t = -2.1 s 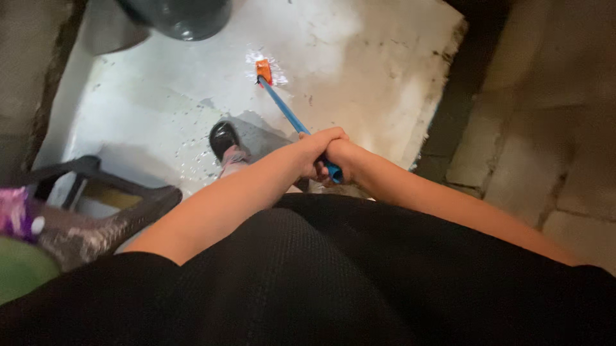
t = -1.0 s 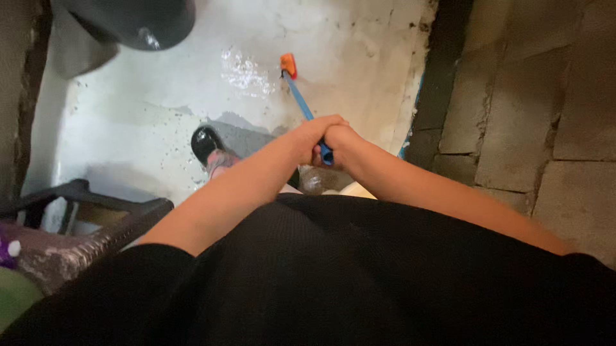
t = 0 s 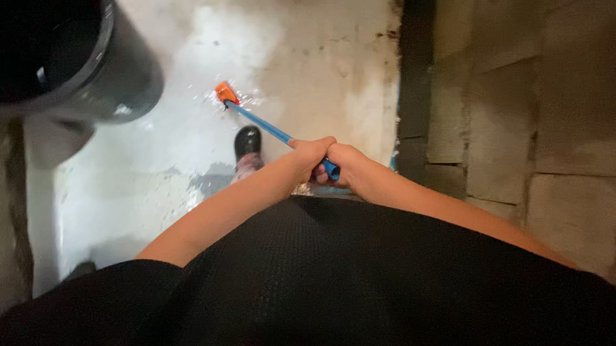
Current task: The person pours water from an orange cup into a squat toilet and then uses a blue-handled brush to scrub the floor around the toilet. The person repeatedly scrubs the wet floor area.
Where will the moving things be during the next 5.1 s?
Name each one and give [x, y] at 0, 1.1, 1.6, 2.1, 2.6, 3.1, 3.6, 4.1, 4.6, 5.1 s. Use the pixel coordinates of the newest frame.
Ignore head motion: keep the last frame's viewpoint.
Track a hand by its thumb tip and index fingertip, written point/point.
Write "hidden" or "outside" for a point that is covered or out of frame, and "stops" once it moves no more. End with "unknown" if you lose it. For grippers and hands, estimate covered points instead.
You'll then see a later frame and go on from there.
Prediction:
blue-handled brush with orange head: [264, 125] [240, 70] [340, 47] [256, 40] [221, 6] outside outside outside outside [330, 30]
left hand: [333, 140]/[291, 149] [311, 91]/[278, 107] [389, 84]/[362, 91] [325, 48]/[297, 65] [285, 21]/[280, 44] outside outside/[291, 25] outside/[216, 4] outside/[277, 18] [358, 62]/[351, 75]
right hand: [316, 150]/[316, 160] [297, 96]/[295, 102] [389, 77]/[388, 85] [313, 72]/[313, 76] [277, 40]/[272, 43] outside outside outside outside [337, 58]/[338, 64]

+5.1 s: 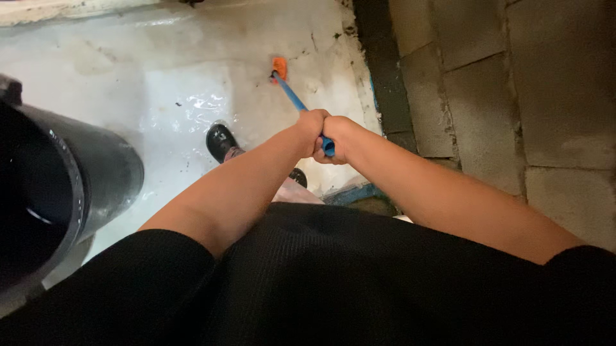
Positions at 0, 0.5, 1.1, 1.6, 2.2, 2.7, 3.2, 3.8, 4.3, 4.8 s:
blue-handled brush with orange head: [293, 96] [179, 113] [181, 85] [276, 93] [214, 151] [264, 120] [309, 85] [262, 141] [308, 121] [301, 123]
left hand: [329, 116]/[325, 127] [242, 120]/[211, 127] [250, 110]/[217, 122] [324, 129]/[287, 126] [271, 160]/[239, 171] [320, 154]/[284, 152] [348, 118]/[323, 119] [314, 162]/[283, 165] [346, 153]/[317, 149] [346, 155]/[312, 152]
right hand: [308, 123]/[311, 132] [233, 140]/[235, 145] [233, 116]/[238, 125] [308, 135]/[310, 145] [261, 177]/[266, 186] [315, 161]/[316, 169] [343, 126]/[343, 133] [306, 173]/[314, 182] [340, 161]/[343, 172] [341, 165]/[344, 172]

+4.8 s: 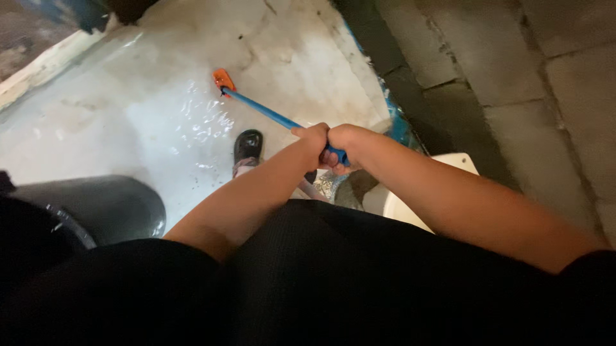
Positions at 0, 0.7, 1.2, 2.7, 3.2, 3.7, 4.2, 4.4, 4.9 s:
blue-handled brush with orange head: [266, 112] [275, 71] [158, 117] outside [69, 60] [140, 43] [3, 110] outside outside
left hand: [325, 128]/[292, 135] [325, 100]/[297, 104] [223, 104]/[205, 123] [7, 89]/[38, 113] [129, 62]/[145, 73] [183, 51]/[188, 53] [61, 95]/[71, 100] [26, 108]/[28, 116] [9, 106]/[25, 109]
right hand: [321, 142]/[324, 149] [313, 105]/[319, 118] [212, 123]/[223, 129] outside [112, 66]/[111, 73] [173, 59]/[172, 66] [55, 109]/[59, 115] outside/[7, 126] outside

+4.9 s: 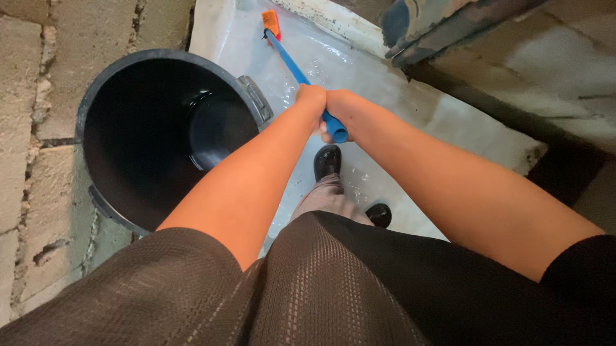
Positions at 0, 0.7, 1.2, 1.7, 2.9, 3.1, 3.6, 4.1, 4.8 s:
blue-handled brush with orange head: [291, 63] [372, 149] [449, 202] [356, 144] [452, 197] [471, 212] [441, 186] [487, 196] [480, 206]
left hand: [320, 88]/[321, 93] [388, 178]/[386, 191] [456, 220]/[453, 231] [396, 160]/[389, 170] [460, 234]/[456, 242] [468, 239]/[464, 245] [447, 214]/[443, 216] [474, 238]/[460, 240] [465, 250]/[454, 243]
right hand: [311, 98]/[311, 107] [387, 194]/[387, 206] [445, 229]/[446, 241] [373, 174]/[374, 186] [450, 244]/[450, 252] [462, 250]/[464, 261] [444, 225]/[447, 235] [476, 245]/[473, 256] [480, 261]/[469, 268]

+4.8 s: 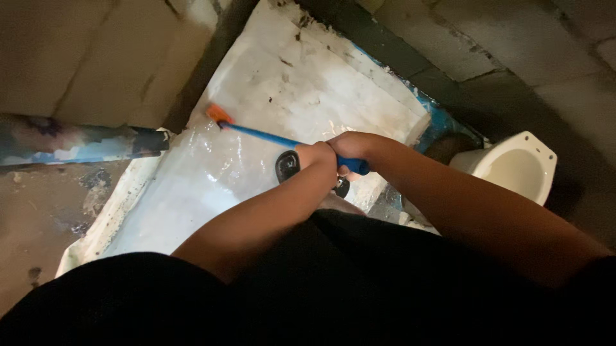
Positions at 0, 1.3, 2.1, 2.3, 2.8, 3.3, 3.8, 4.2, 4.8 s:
blue-handled brush with orange head: [270, 137] [328, 155] [268, 202] [269, 180] [282, 79] [292, 80] [293, 171] [289, 177] [302, 66]
left hand: [318, 148]/[316, 151] [350, 186]/[352, 194] [285, 233]/[286, 240] [285, 217]/[286, 223] [288, 126]/[288, 136] [300, 124]/[296, 140] [300, 209]/[300, 227] [300, 216]/[305, 235] [313, 124]/[315, 137]
right hand: [320, 149]/[325, 162] [340, 200]/[342, 206] [273, 265]/[268, 258] [275, 240]/[270, 233] [281, 129]/[277, 133] [290, 127]/[287, 120] [280, 229]/[275, 220] [281, 236]/[273, 230] [307, 117]/[306, 118]

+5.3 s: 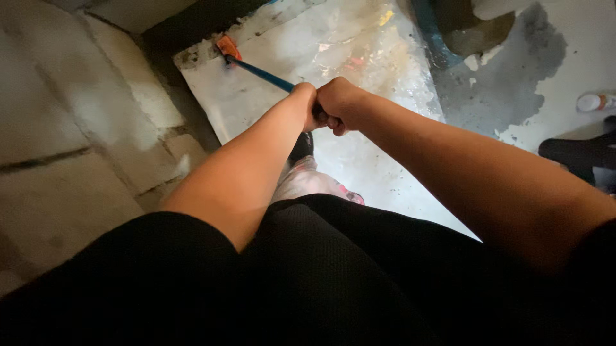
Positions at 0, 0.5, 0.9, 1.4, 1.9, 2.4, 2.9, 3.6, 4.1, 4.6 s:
blue-handled brush with orange head: [265, 75] [325, 165] [332, 188] [267, 115] [261, 98] [322, 182] [316, 194] [241, 105] [266, 117] [343, 173]
left hand: [321, 94]/[331, 98] [369, 172]/[380, 177] [374, 182]/[384, 183] [322, 127]/[333, 130] [310, 117]/[318, 123] [365, 180]/[377, 186] [365, 187]/[379, 191] [298, 123]/[308, 131] [318, 125]/[328, 132] [408, 158]/[406, 172]
right hand: [318, 103]/[323, 110] [380, 202]/[380, 213] [385, 216]/[388, 232] [315, 147]/[317, 156] [309, 134]/[310, 140] [373, 211]/[377, 223] [371, 221]/[373, 233] [290, 140]/[292, 148] [311, 146]/[314, 154] [390, 166]/[394, 184]

